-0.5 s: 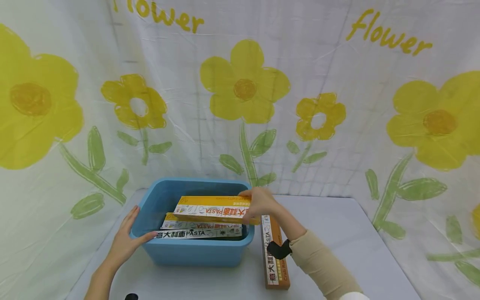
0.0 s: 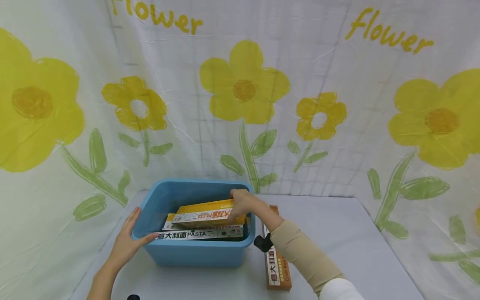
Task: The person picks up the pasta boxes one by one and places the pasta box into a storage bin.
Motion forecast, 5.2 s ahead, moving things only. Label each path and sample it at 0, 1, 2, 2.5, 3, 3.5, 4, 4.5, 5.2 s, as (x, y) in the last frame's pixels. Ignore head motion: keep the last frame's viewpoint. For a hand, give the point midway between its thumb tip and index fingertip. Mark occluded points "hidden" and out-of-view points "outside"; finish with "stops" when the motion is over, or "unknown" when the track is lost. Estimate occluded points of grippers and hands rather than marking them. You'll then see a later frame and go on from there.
yellow pasta box: (210, 214) (200, 211) (201, 215) stops
brown pasta box: (275, 254) (275, 254) (275, 254) (275, 254) (275, 254) (273, 242) (273, 242) (274, 243) (282, 240)
right hand: (225, 209) (221, 202) (236, 189) (279, 217) (282, 246) (275, 258) (274, 258) (276, 259) (286, 256)

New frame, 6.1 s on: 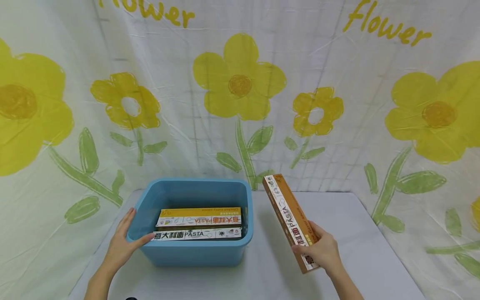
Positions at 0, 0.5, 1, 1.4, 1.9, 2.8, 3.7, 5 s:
brown pasta box: (292, 222) (281, 216) (263, 209) (246, 215) (227, 211) (207, 223) (200, 226) (195, 228)
right hand: (298, 235) (290, 227) (277, 218) (263, 219) (243, 213) (219, 219) (207, 224) (202, 226)

